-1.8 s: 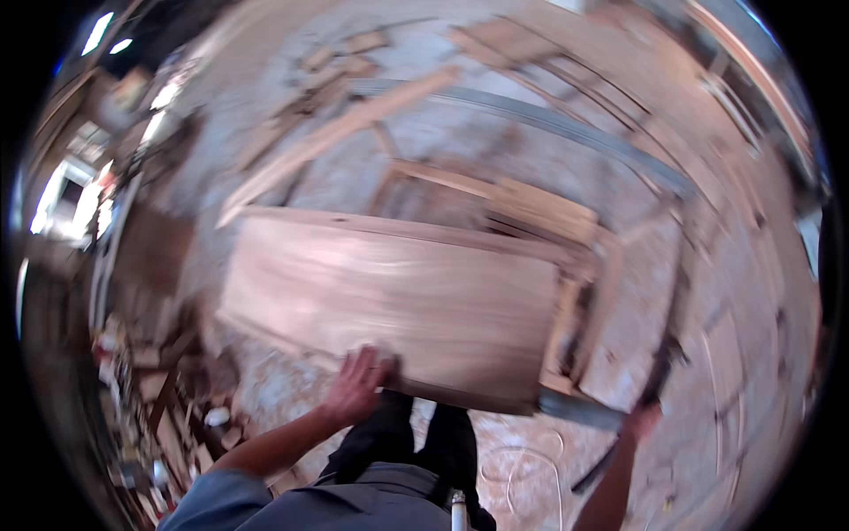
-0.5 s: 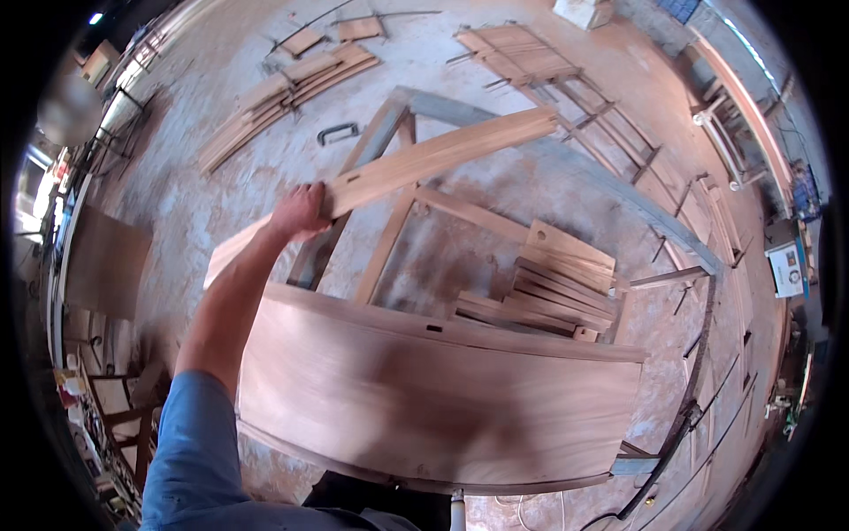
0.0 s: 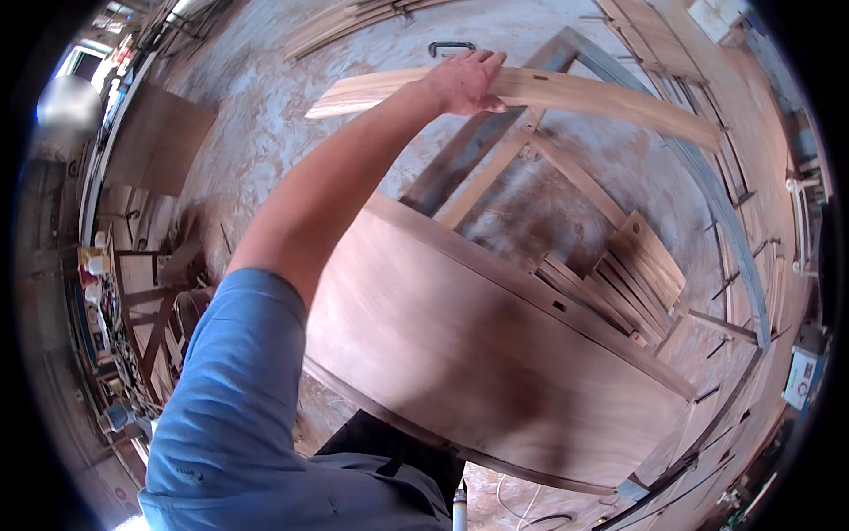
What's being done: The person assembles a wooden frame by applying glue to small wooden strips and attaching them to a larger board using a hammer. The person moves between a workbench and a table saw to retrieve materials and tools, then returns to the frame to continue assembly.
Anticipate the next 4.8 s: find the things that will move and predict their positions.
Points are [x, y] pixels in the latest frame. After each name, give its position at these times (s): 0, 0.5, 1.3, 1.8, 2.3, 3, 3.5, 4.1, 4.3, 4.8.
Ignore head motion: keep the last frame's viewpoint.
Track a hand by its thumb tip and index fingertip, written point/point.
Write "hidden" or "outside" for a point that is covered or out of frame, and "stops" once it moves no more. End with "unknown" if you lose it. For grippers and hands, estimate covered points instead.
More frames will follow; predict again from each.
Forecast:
lit cigarette: [459, 510] [459, 510] [459, 510] [459, 510] [459, 510] [338, 527] outside outside outside hidden
left hand: [494, 106]/[498, 58] [252, 323]/[233, 300] [299, 461]/[297, 453] outside outside outside outside outside outside outside
right hand: outside [544, 497]/[548, 492] [456, 447]/[458, 435] [324, 407]/[332, 399] [328, 410]/[327, 408] [302, 496]/[304, 498] outside outside outside outside

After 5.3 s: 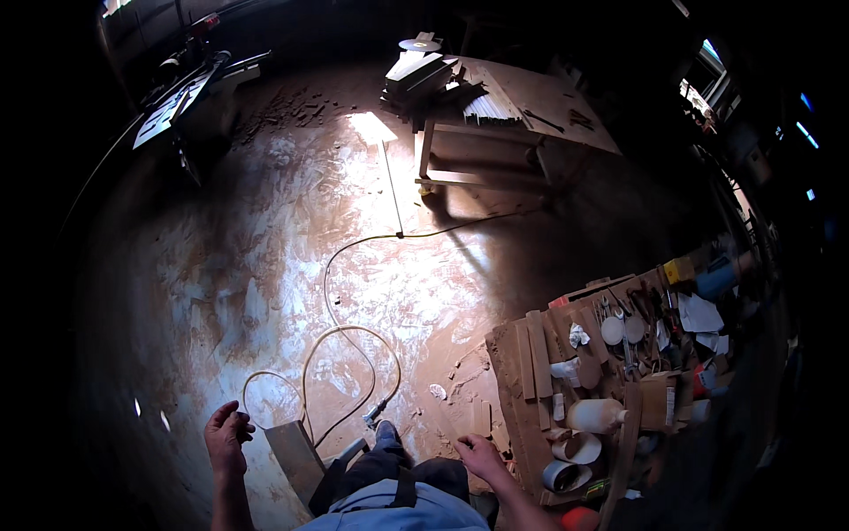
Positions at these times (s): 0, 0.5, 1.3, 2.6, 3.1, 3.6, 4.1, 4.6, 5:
left hand: [238, 412]/[238, 403] [292, 313]/[298, 305] [462, 126]/[463, 127] [538, 142]/[541, 150] [549, 140]/[550, 151] [543, 137]/[543, 150] unknown
right hand: [456, 445]/[458, 445] [455, 377]/[458, 381] [483, 273]/[481, 280] [514, 274]/[505, 286] [511, 273]/[502, 283] [511, 272]/[502, 282] [505, 278]/[497, 288] stops

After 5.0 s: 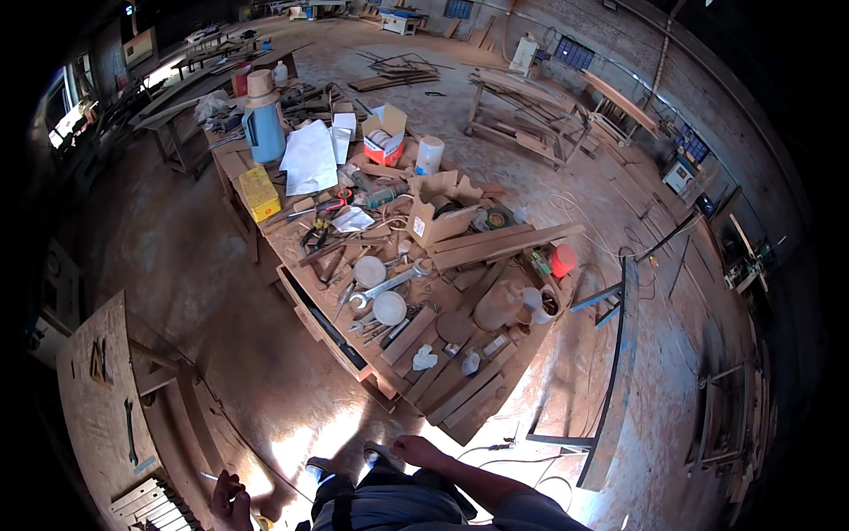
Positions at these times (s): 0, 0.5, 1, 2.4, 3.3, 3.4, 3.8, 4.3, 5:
lit cigarette: [211, 477] [219, 461] [261, 432] [589, 328] [557, 225] [562, 214] [557, 192] [525, 157] [559, 189]
left hand: [220, 488]/[224, 471] [246, 480]/[233, 456] [273, 461]/[266, 434] [634, 336]/[630, 318] [597, 214]/[587, 206] [598, 203]/[588, 195] [587, 180]/[578, 173] [550, 141]/[542, 137] [575, 158]/[568, 158]
right hand: [388, 450]/[396, 449] [404, 454]/[411, 453] [452, 509]/[452, 510] [590, 463]/[585, 464] [628, 286]/[626, 292] [628, 272]/[626, 277] [621, 241]/[619, 246] [592, 203]/[590, 207] [520, 139]/[521, 139]

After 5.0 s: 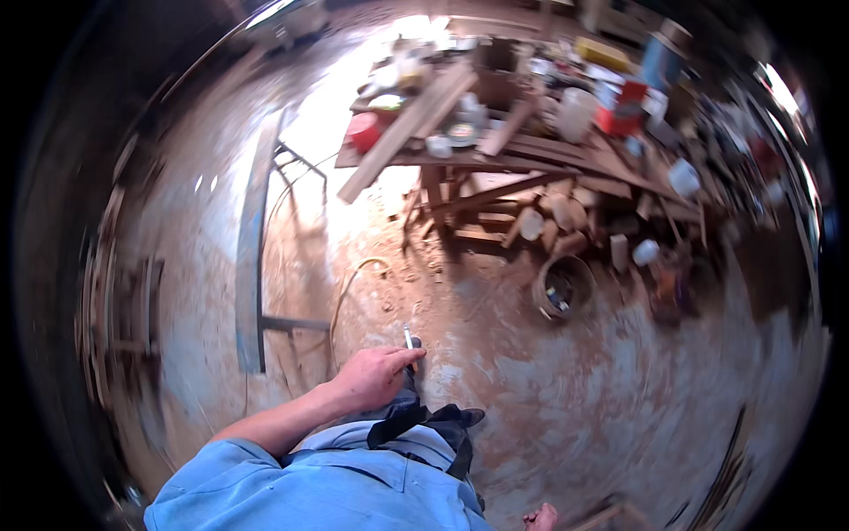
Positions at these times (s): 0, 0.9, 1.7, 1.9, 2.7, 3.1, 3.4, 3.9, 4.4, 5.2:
lit cigarette: [409, 340] [188, 221] [295, 53] [306, 34] outside outside stops
left hand: [398, 365]/[417, 348] [186, 212]/[188, 202] [267, 14]/[285, 3] outside outside outside outside outside outside outside/[426, 5]
right hand: [545, 500]/[543, 501] [288, 206]/[297, 208] [325, 117]/[334, 124] [345, 94]/[353, 100] [394, 41]/[400, 46] [416, 34]/[419, 39] [434, 17]/[438, 21] outside outside [521, 1]/[527, 3]

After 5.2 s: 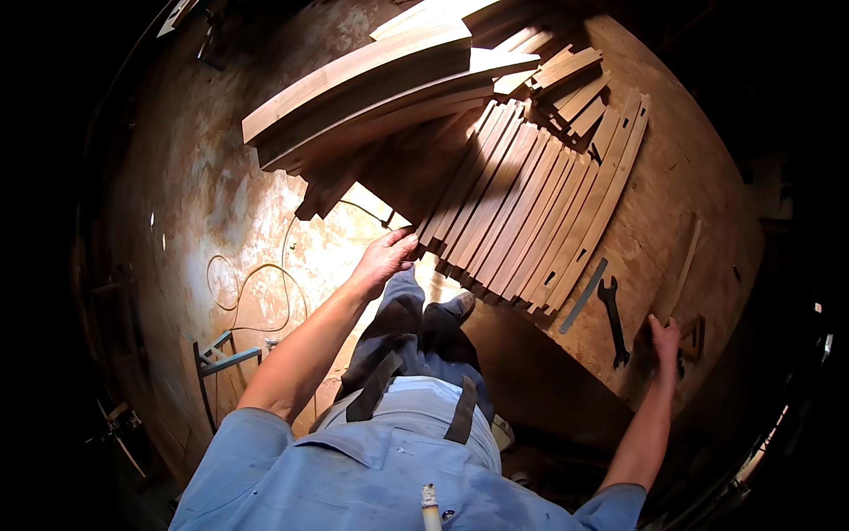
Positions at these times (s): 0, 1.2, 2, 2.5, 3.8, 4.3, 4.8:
mitered wooden strip: [454, 173] [417, 223] [518, 273] [511, 282] [361, 293] [528, 318] [540, 329]
mitered wooden strip: [464, 177] [464, 177] [483, 177] [456, 206] [354, 308] [457, 205] [456, 185]
left hand: [414, 237]/[413, 233] [382, 294]/[390, 290] [445, 239]/[433, 233] [418, 273]/[407, 256] [321, 376]/[329, 358] [405, 260]/[408, 257] [432, 265]/[439, 267]
right hand: [654, 314]/[664, 311] [419, 291]/[427, 284] [485, 313]/[487, 304] [484, 319]/[483, 311] [353, 322]/[350, 317] [497, 345]/[493, 338] [516, 353]/[512, 345]

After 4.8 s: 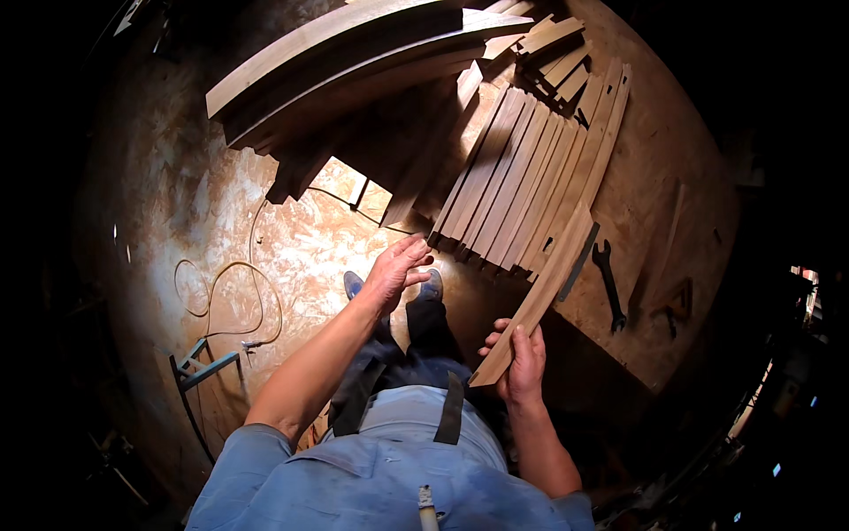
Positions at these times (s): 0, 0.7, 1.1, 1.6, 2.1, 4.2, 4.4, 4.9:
mitered wooden strip: [541, 299] [518, 282] [412, 248] [126, 299] [103, 307] [181, 438] [184, 445] [212, 479]
mitered wooden strip: [475, 162] [445, 214] [350, 263] [149, 297] [105, 321] [184, 438] [186, 442] [214, 478]
left hand: [420, 241]/[425, 244] [424, 266]/[423, 257] [342, 349]/[349, 325] [208, 364]/[208, 346] [109, 325]/[116, 321] [171, 432]/[181, 434] [177, 444]/[185, 443] [207, 480]/[215, 477]
right hand: [519, 326]/[513, 318] [500, 312]/[493, 309] [378, 303]/[376, 284] [149, 343]/[162, 326] [114, 318]/[115, 311] [131, 387]/[132, 386] [151, 420]/[152, 419] [212, 499]/[213, 497]

